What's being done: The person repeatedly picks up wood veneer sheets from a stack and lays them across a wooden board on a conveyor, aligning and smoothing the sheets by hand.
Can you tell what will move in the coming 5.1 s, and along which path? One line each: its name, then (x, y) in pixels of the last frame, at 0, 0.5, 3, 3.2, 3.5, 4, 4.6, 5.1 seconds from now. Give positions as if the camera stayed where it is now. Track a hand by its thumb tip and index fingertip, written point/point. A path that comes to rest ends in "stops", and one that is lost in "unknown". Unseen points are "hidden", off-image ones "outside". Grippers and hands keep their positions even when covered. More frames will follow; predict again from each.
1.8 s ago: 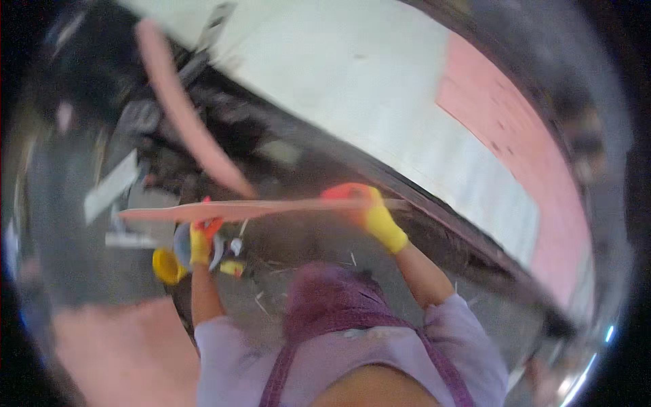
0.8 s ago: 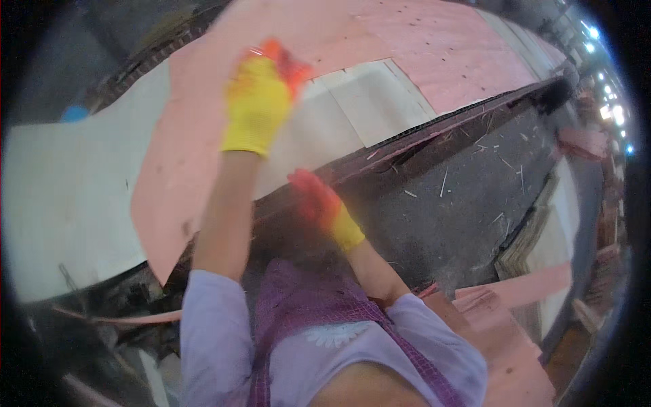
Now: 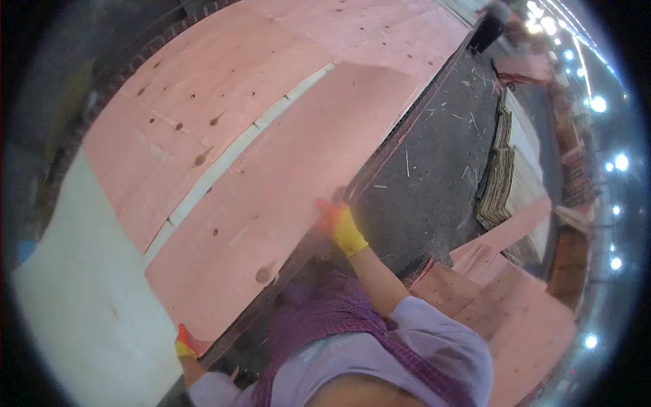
pink veneer sheet: (280, 193) (286, 183) (470, 87) stops
small metal veneer knife: (347, 195) (346, 184) hidden (392, 223) hidden hidden hidden hidden
left hand: (179, 322)/(183, 320) (186, 304)/(181, 304) (230, 260)/(235, 251) (245, 258)/(248, 251) (301, 209)/(301, 209) (421, 153)/(419, 152) (524, 193)/(519, 190) (540, 206)/(535, 195)
right hand: (322, 203)/(324, 204) (334, 185)/(333, 189) (340, 215)/(338, 212) (386, 232)/(383, 229) (452, 241)/(448, 241) (499, 231)/(494, 231) (506, 242)/(500, 243) (517, 250)/(511, 251)

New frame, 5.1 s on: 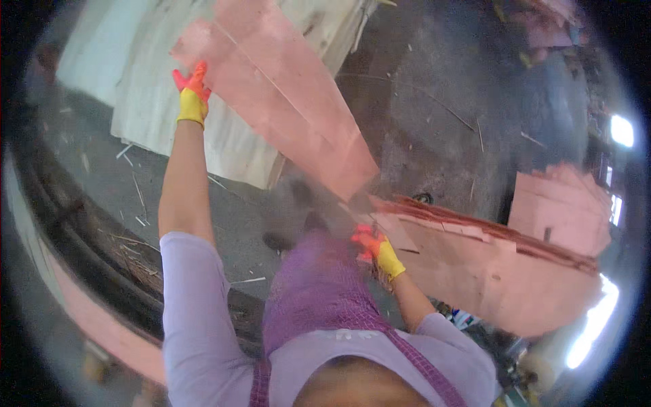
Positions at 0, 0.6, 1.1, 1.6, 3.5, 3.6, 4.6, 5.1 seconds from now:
narrow pink veneer strip: hidden hidden (269, 65) (492, 122) (147, 384) (173, 397) (236, 382) (270, 391)
split pink veneer piece: (280, 97) (271, 85) (260, 114) (265, 137) (249, 141) stops
small metal veneer knife: hidden (288, 19) hidden hidden hidden hidden (192, 362) (230, 373)
left hand: (205, 66)/(178, 75) (220, 22)/outside (247, 29)/(234, 26) (174, 80)/(160, 75) (155, 387)/(139, 366) outside/(157, 393) (275, 383)/(273, 396) (296, 393)/(299, 404)
right hand: (363, 234)/(360, 229) (273, 12)/outside (265, 49)/(279, 47) (569, 88)/(564, 80) (198, 344)/(170, 328) (209, 345)/(187, 343) (190, 366)/(192, 363) (221, 379)/(222, 377)

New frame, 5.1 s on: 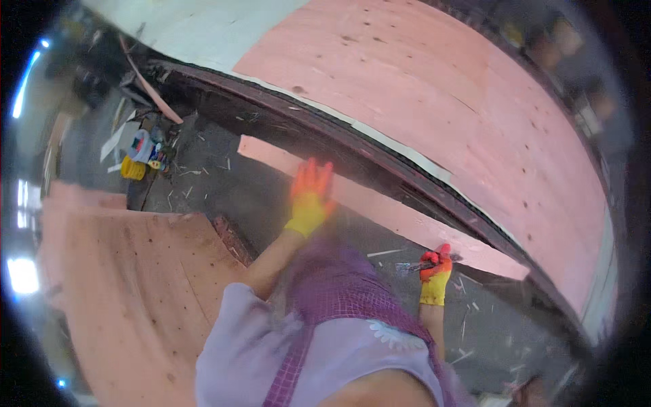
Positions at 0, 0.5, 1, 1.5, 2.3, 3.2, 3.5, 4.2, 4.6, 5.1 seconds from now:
narrow pink veneer strip: (378, 209) (329, 123) (324, 124) (349, 145) (346, 143) (342, 137) (333, 133) (339, 133) (321, 133) (348, 139)
small metal veneer knife: (427, 264) (362, 160) (359, 142) (345, 147) (348, 149) (354, 146) (359, 154) (371, 175) (376, 184) (415, 202)
left hand: (332, 199)/(328, 166) (283, 106)/(284, 80) (284, 108)/(286, 85) (277, 110)/(283, 91) (291, 109)/(281, 87) (279, 103)/(290, 93) (276, 91)/(286, 91) (281, 94)/(292, 93) (279, 104)/(294, 99) (306, 112)/(317, 100)
right hand: (448, 247)/(445, 249) (380, 143)/(378, 148) (360, 132)/(357, 137) (356, 137)/(348, 141) (355, 135)/(349, 144) (353, 135)/(348, 143) (383, 151)/(380, 156) (390, 164)/(388, 165) (394, 172)/(393, 172) (425, 189)/(422, 190)

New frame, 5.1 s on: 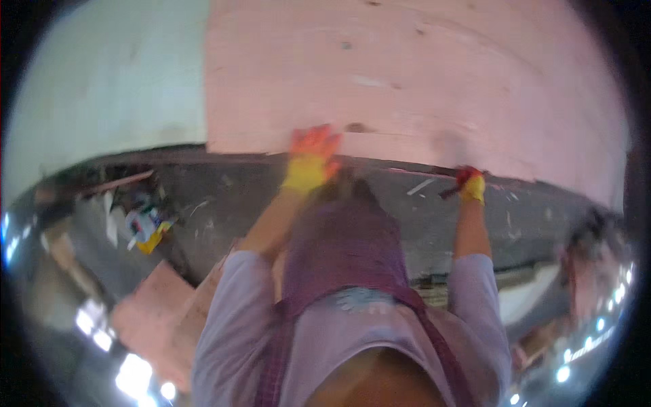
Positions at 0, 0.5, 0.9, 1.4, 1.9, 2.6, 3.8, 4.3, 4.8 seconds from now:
narrow pink veneer strip: (376, 149) (350, 148) (353, 146) (366, 137) (315, 102) stops
wide knotted pink veneer sheet: hidden hidden hidden (273, 337) (273, 337) (273, 337) (265, 392) (260, 388) (278, 378)
small metal veneer knife: (460, 186) (423, 156) (420, 154) (453, 150) (288, 268) hidden hidden (206, 366) (206, 365)
left hand: (334, 162)/(338, 139) (271, 162)/(286, 144) (276, 168)/(292, 144) (275, 163)/(287, 136) (285, 120)/(298, 109) (269, 168)/(264, 170) (282, 333)/(293, 332) (289, 386)/(294, 390) (260, 370)/(263, 369)
right hand: (463, 169)/(461, 172) (415, 150)/(410, 155) (415, 154)/(415, 152) (447, 146)/(446, 152) (281, 265)/(291, 266) (228, 371)/(228, 374) (209, 398)/(212, 401) (203, 365)/(207, 366) (166, 359)/(172, 363)

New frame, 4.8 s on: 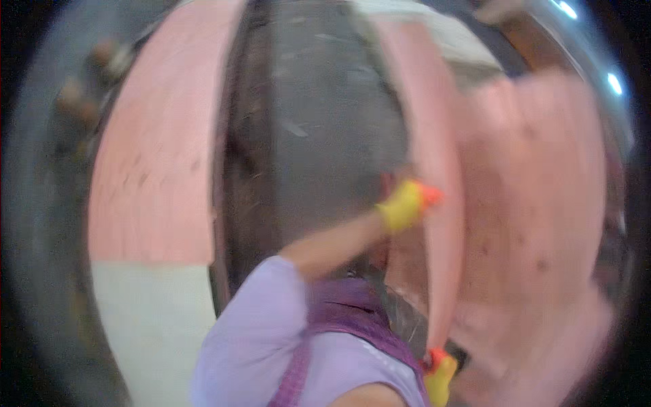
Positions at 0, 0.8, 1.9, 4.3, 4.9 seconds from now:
wide knotted pink veneer sheet: (435, 173) hidden (141, 366) (137, 359) (142, 366)
small metal veneer knife: (422, 293) (355, 274) (196, 338) (180, 277) (176, 282)
left hand: (430, 203)/(434, 201) (125, 320)/(124, 304) outside/(214, 401) (192, 372)/(194, 375) (225, 372)/(211, 374)
right hand: (420, 363)/(428, 355) (343, 269)/(343, 268) (180, 329)/(183, 327) (167, 275)/(169, 275) (168, 291)/(173, 289)

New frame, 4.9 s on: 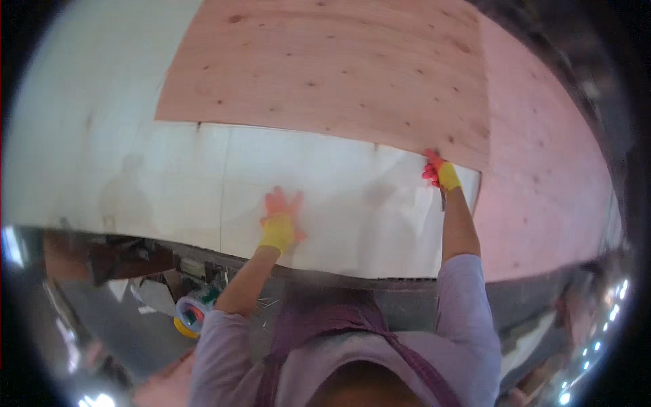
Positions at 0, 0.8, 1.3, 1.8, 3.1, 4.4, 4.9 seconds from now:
wide knotted pink veneer sheet: (336, 71) (419, 98) stops
pink veneer sheet with a large knot: hidden (370, 391) (370, 391) (370, 391) outside outside outside
small metal veneer knife: (440, 183) (350, 335) (308, 380) outside outside hidden (364, 387)
left hand: (306, 227)/(298, 191) (295, 166)/(300, 139) (377, 246)/(391, 237) (404, 353)/(414, 353) outside outside outside
right hand: (431, 158)/(428, 163) (366, 370)/(372, 366) (314, 391)/(315, 386) outside outside outside (378, 393)/(375, 390)

